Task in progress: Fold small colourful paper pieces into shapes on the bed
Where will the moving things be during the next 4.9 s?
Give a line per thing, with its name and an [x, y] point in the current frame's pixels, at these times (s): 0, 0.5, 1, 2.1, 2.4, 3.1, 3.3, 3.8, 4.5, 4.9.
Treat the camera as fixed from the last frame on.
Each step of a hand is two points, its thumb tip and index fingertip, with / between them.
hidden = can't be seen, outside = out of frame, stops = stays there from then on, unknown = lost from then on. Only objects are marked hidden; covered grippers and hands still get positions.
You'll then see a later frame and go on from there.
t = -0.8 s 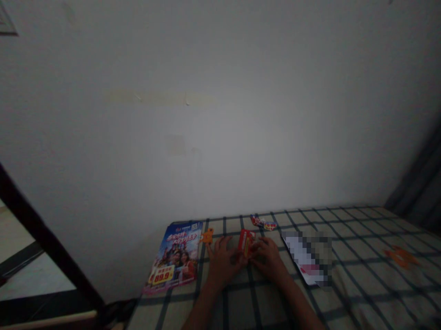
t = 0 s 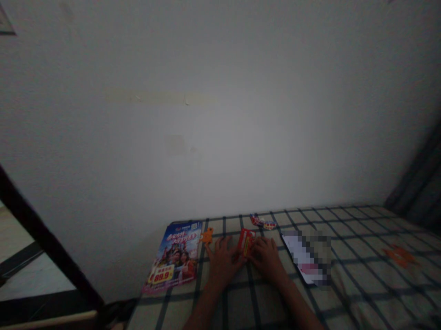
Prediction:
left hand: [246, 258]/[242, 249] [246, 258]/[243, 246] [244, 259]/[247, 250] [246, 260]/[248, 251] [246, 260]/[247, 252] [246, 260]/[247, 252] [246, 260]/[248, 252] [246, 259]/[248, 250] [235, 253]/[238, 247] [234, 251]/[236, 240]
right hand: [249, 256]/[249, 253] [250, 256]/[249, 250] [252, 249]/[248, 246] [250, 255]/[250, 247] [251, 251]/[251, 247] [252, 253]/[250, 244] [253, 251]/[251, 243] [254, 245]/[250, 240] [256, 247]/[249, 243] [258, 250]/[249, 242]

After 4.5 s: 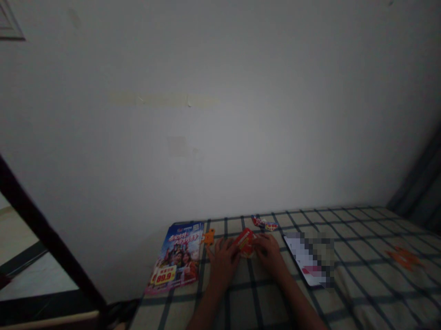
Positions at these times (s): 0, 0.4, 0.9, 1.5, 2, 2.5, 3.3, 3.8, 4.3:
red and blue folded paper: [245, 243] [244, 241] [242, 241] [242, 242] [242, 240] [240, 241] [247, 250] stops
left hand: [237, 254]/[240, 248] [236, 252]/[237, 241] [242, 254]/[244, 247] [242, 254]/[245, 248] [244, 251]/[245, 248] [244, 250]/[243, 246] [246, 258]/[251, 245] stops
right hand: [258, 248]/[251, 244] [260, 251]/[251, 243] [250, 257]/[248, 251] [253, 251]/[249, 250] [250, 249]/[248, 248] [255, 251]/[249, 249] [256, 247]/[252, 243] stops

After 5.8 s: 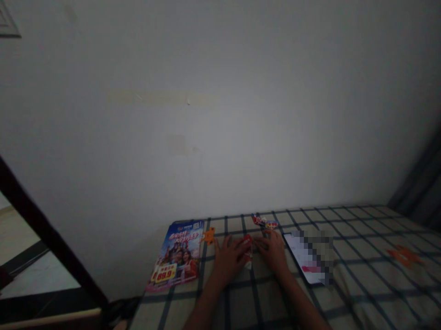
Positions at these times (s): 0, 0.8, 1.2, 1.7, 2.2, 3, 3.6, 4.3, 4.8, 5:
red and blue folded paper: [248, 249] [248, 250] [248, 249] [248, 249] [248, 249] [247, 238] [249, 247] [245, 244] stops
left hand: [248, 257]/[251, 243] [248, 257]/[250, 242] [248, 257]/[250, 243] [247, 257]/[250, 242] [248, 257]/[251, 244] [242, 255]/[244, 242] [243, 253]/[242, 247] [241, 251]/[241, 245] [236, 250]/[239, 244] [236, 250]/[238, 245]
right hand: [259, 242]/[255, 239] [254, 247]/[255, 242] [257, 247]/[255, 244] [257, 247]/[256, 246] [258, 243]/[255, 241] [256, 247]/[255, 240] [259, 248]/[253, 244] [260, 250]/[252, 239] [258, 255]/[251, 243] [258, 254]/[251, 248]

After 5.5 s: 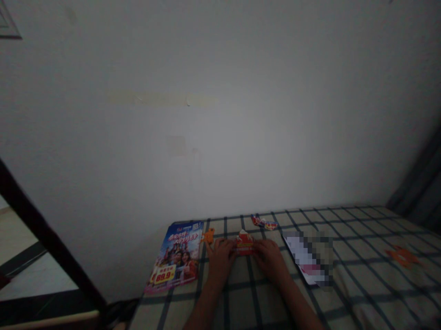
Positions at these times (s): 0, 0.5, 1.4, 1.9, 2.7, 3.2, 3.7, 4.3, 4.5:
red and blue folded paper: [244, 245] [244, 244] [243, 246] [243, 246] [246, 254] [244, 251] stops
left hand: [235, 252]/[237, 245] [243, 257]/[241, 246] [235, 249]/[237, 243] [236, 249]/[242, 242] [245, 257]/[248, 249] [243, 256]/[243, 248] stops

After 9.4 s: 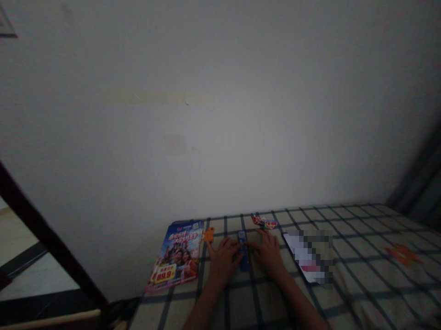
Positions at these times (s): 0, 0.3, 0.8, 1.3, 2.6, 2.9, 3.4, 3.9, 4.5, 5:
right hand: [257, 252]/[248, 242] [253, 247]/[247, 237] [254, 249]/[246, 240] [251, 247]/[245, 236] [256, 245]/[249, 231] [251, 236]/[247, 232] [247, 231]/[246, 229] [247, 234]/[246, 230] [248, 247]/[246, 234] [248, 256]/[245, 242]

